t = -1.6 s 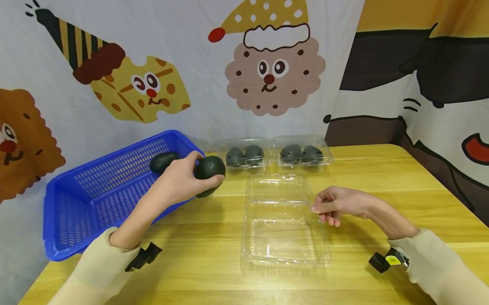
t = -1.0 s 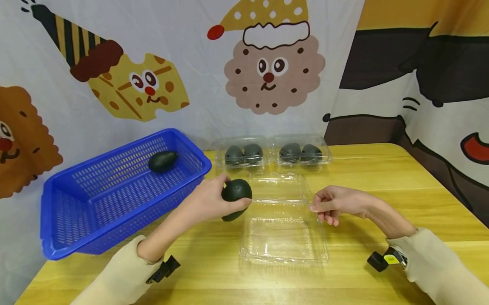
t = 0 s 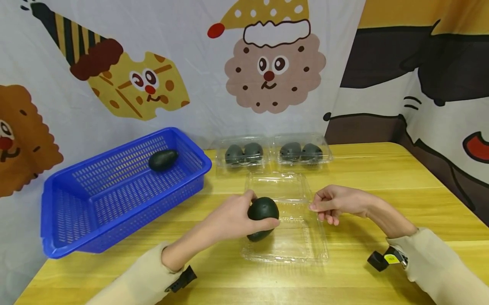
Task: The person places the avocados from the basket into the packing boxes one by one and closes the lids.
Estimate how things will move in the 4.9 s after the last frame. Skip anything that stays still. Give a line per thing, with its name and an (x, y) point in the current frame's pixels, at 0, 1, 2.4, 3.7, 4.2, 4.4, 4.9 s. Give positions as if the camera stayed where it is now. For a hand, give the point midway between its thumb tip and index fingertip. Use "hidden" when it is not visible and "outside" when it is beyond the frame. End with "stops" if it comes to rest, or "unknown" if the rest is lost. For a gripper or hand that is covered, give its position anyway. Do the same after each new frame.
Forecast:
dark green avocado: (262, 217) (280, 234) (300, 236) (293, 235) stops
left hand: (270, 214) (287, 233) (303, 231) (288, 206) (272, 181) (267, 173) (258, 159)

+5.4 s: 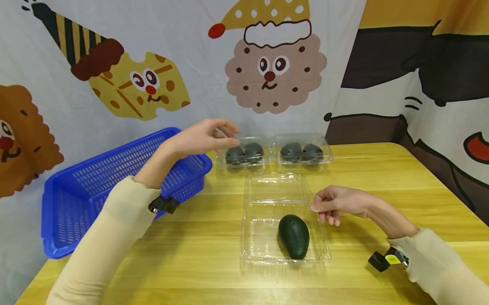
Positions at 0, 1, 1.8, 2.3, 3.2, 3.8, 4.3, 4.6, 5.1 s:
left hand: (240, 139) (193, 120) (171, 131) (165, 140) (168, 156) (168, 161) (169, 162) (168, 157) (167, 149)

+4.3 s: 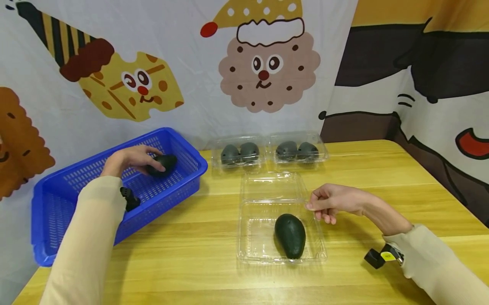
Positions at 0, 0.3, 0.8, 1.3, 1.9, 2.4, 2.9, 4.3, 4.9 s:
dark green avocado: (161, 165) (159, 160) (158, 153) (157, 146) (161, 128) (171, 126) (186, 135) (225, 177) (239, 200)
left hand: (163, 163) (162, 159) (161, 150) (160, 143) (164, 123) (173, 120) (190, 132) (229, 176) (243, 202)

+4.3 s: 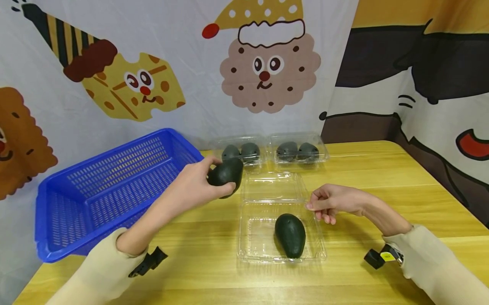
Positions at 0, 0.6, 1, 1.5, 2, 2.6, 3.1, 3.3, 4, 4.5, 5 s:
dark green avocado: (226, 176) (240, 199) (248, 212) (254, 218) (266, 223) (270, 229) (270, 230) (270, 231) (268, 232) (260, 232) (260, 232)
left hand: (229, 176) (243, 202) (252, 216) (259, 222) (270, 227) (274, 236) (275, 237) (275, 237) (272, 232) (266, 205) (252, 186)
right hand: (313, 213) (313, 213) (313, 213) (313, 212) (314, 212) (313, 212) (313, 212) (313, 213) (312, 212) (312, 206) (310, 197)

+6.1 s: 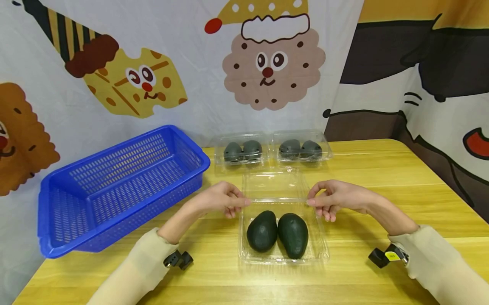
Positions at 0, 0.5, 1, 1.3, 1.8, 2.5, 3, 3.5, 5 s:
dark green avocado: (293, 235) (293, 241) (290, 227) (288, 223) (287, 220) (286, 217) (285, 214) (285, 213) (281, 199)
dark green avocado: (262, 231) (262, 239) (261, 226) (259, 221) (258, 218) (258, 216) (257, 212) (258, 212) (256, 199)
clear plastic clamshell box: (280, 217) (281, 220) (277, 209) (276, 206) (276, 204) (276, 205) (275, 208) (275, 210) (272, 197)
left hand: (249, 206) (246, 211) (244, 199) (244, 193) (242, 188) (241, 188) (239, 186) (239, 191) (237, 200)
right hand: (311, 203) (313, 207) (309, 196) (308, 191) (308, 188) (308, 186) (311, 184) (311, 190) (311, 202)

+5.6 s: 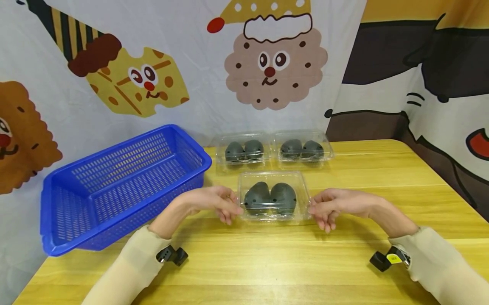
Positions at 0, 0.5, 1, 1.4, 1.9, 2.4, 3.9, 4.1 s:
dark green avocado: (283, 199) (282, 199) (282, 197) (282, 196) (282, 196) (281, 196) (307, 190) (310, 189)
dark green avocado: (258, 198) (257, 198) (256, 196) (256, 196) (256, 195) (256, 195) (281, 189) (285, 188)
clear plastic clamshell box: (274, 197) (273, 196) (272, 195) (272, 194) (272, 193) (272, 193) (299, 187) (303, 186)
left hand: (240, 211) (242, 220) (241, 218) (241, 217) (241, 217) (240, 217) (271, 209) (276, 208)
right hand: (315, 216) (315, 218) (313, 216) (313, 215) (312, 215) (313, 215) (342, 209) (346, 207)

